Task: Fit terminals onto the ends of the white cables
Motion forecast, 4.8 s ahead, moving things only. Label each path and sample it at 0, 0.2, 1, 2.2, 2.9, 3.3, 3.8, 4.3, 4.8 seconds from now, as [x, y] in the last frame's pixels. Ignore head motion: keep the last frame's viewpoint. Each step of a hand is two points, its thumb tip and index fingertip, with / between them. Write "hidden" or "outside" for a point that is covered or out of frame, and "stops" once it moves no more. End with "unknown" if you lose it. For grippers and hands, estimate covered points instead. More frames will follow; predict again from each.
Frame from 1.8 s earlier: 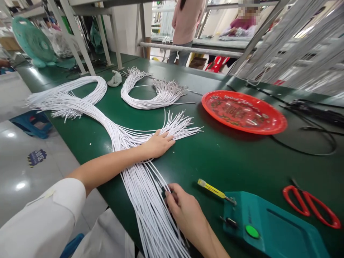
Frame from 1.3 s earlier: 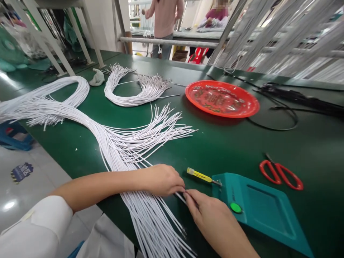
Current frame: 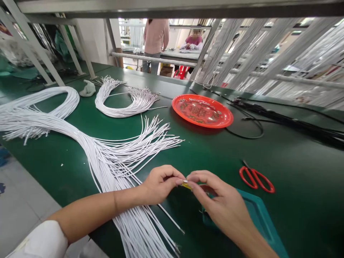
white cable: [185, 181] [179, 173] [181, 176] [180, 179] [182, 173] [181, 174] [181, 175] stops
left hand: [184, 180]/[185, 183] [180, 171]/[179, 175] [184, 175]/[182, 181] [179, 182]/[180, 183] [180, 175]/[180, 177] [178, 176]/[177, 178] [181, 175]/[179, 175] [177, 176]/[177, 176] [180, 176]/[179, 172]
right hand: [189, 181]/[188, 184] [184, 171]/[181, 170] [184, 172]/[181, 172] [188, 181]/[183, 179] [193, 174]/[192, 166] [182, 176]/[181, 178] [184, 175]/[180, 173] [183, 177]/[182, 185] [184, 179]/[181, 177]

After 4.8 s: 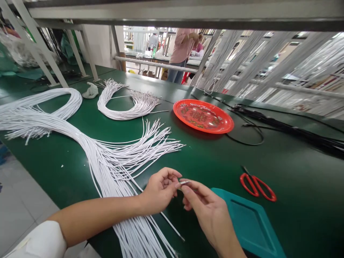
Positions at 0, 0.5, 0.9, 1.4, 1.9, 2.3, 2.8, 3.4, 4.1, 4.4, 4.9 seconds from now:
white cable: [183, 183] [180, 183] [179, 183] [177, 183] [179, 184] [177, 183] [178, 185] [177, 186] [175, 182] [166, 186] [162, 165]
left hand: [181, 181]/[180, 177] [176, 193]/[185, 177] [178, 191]/[184, 179] [178, 190]/[182, 179] [179, 192]/[185, 181] [175, 190]/[181, 177] [179, 190]/[182, 179] [179, 193]/[180, 182] [176, 188]/[178, 176] [177, 178]/[181, 169] [170, 149]/[167, 149]
right hand: [185, 185]/[182, 182] [200, 191]/[199, 184] [197, 196]/[192, 188] [199, 196]/[192, 189] [185, 183]/[184, 194] [195, 194]/[194, 189] [197, 195]/[196, 197] [196, 197]/[195, 194] [190, 198]/[191, 182] [193, 189]/[191, 181] [218, 200]/[211, 194]

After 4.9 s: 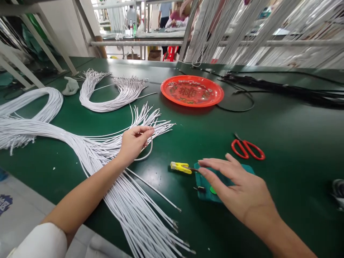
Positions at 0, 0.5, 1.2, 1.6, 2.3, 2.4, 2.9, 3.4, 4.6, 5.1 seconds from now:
white cable: [157, 191] [157, 191] [178, 174] [169, 169] [162, 162] [162, 163] [163, 164] [164, 163] [166, 165] [163, 164]
left hand: [154, 131]/[153, 131] [170, 159]/[171, 149] [175, 174]/[178, 174] [173, 168]/[173, 171] [170, 162]/[168, 168] [170, 163]/[168, 168] [171, 164]/[167, 168] [169, 165]/[170, 169] [168, 166]/[171, 169] [165, 165]/[170, 166]
right hand: [204, 169]/[199, 166] [221, 174]/[216, 168] [192, 177]/[186, 173] [179, 170]/[177, 170] [169, 159]/[169, 157] [168, 160]/[168, 159] [169, 160]/[168, 161] [172, 165]/[170, 164] [178, 155]/[173, 160] [170, 163]/[171, 169]

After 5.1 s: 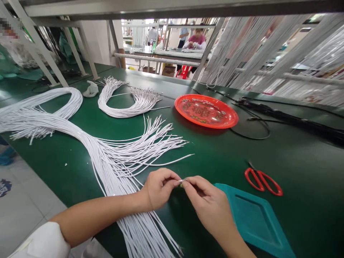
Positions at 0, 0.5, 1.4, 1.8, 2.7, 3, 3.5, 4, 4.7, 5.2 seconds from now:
white cable: [180, 181] [184, 179] [181, 180] [182, 184] [175, 174] [169, 181] [175, 148] [176, 167] stops
white cable: hidden hidden hidden hidden hidden hidden hidden [160, 218] [190, 188] [195, 195]
left hand: [178, 181]/[183, 183] [184, 183]/[183, 183] [180, 186]/[184, 175] [181, 190]/[183, 179] [179, 179]/[178, 163] [180, 174]/[182, 167] [172, 148]/[174, 147] [162, 214]/[161, 206] [181, 187]/[181, 188] [191, 194]/[195, 196]
right hand: [184, 181]/[183, 187] [191, 180]/[186, 177] [202, 191]/[196, 190] [202, 191]/[198, 191] [195, 184]/[195, 176] [196, 183]/[192, 179] [230, 192]/[223, 188] [235, 200]/[228, 197] [218, 198]/[212, 196] [204, 199]/[198, 197]

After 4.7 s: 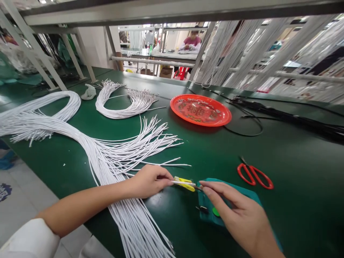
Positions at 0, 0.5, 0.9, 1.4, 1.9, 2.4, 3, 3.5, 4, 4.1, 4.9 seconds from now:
white cable: [181, 183] [181, 186] [165, 166] [165, 167] [165, 164] [167, 172] [172, 170] [172, 170] [175, 174] [175, 175] [173, 175]
left hand: [172, 182]/[174, 183] [182, 187]/[186, 189] [177, 172]/[175, 176] [174, 175]/[175, 177] [173, 171]/[173, 175] [173, 177]/[177, 179] [177, 178]/[179, 179] [177, 179]/[177, 173] [173, 182]/[179, 171] [175, 183]/[178, 172] [173, 182]/[175, 172]
right hand: [205, 189]/[201, 189] [192, 191]/[188, 190] [178, 172]/[176, 172] [179, 176]/[177, 173] [189, 180]/[185, 176] [181, 179]/[178, 181] [183, 175]/[180, 173] [194, 181]/[193, 175] [193, 187]/[190, 186] [193, 186]/[191, 187] [188, 189]/[188, 175]

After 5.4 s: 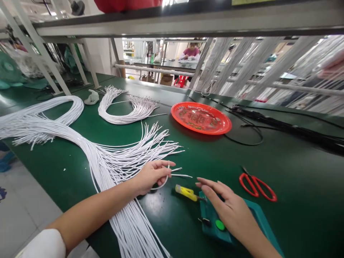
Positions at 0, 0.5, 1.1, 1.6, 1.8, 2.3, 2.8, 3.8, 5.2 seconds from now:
white cable: [164, 183] [166, 159] [166, 171] stops
white cable: hidden hidden [158, 242] [180, 185] [178, 188] [173, 178] [175, 183] stops
left hand: [173, 171]/[175, 166] [169, 160]/[168, 159] [156, 243]/[155, 241] [176, 187]/[177, 188] [176, 188]/[178, 190] [173, 178]/[173, 180] [172, 185]/[173, 189] [173, 185]/[173, 187] [177, 185]/[173, 186]
right hand: [202, 185]/[197, 182] [204, 183]/[197, 181] [205, 184]/[197, 182] [198, 190]/[193, 185] [187, 193]/[180, 189] [176, 176]/[175, 176] [179, 184]/[176, 185] [181, 185]/[176, 184] [180, 188]/[178, 185]

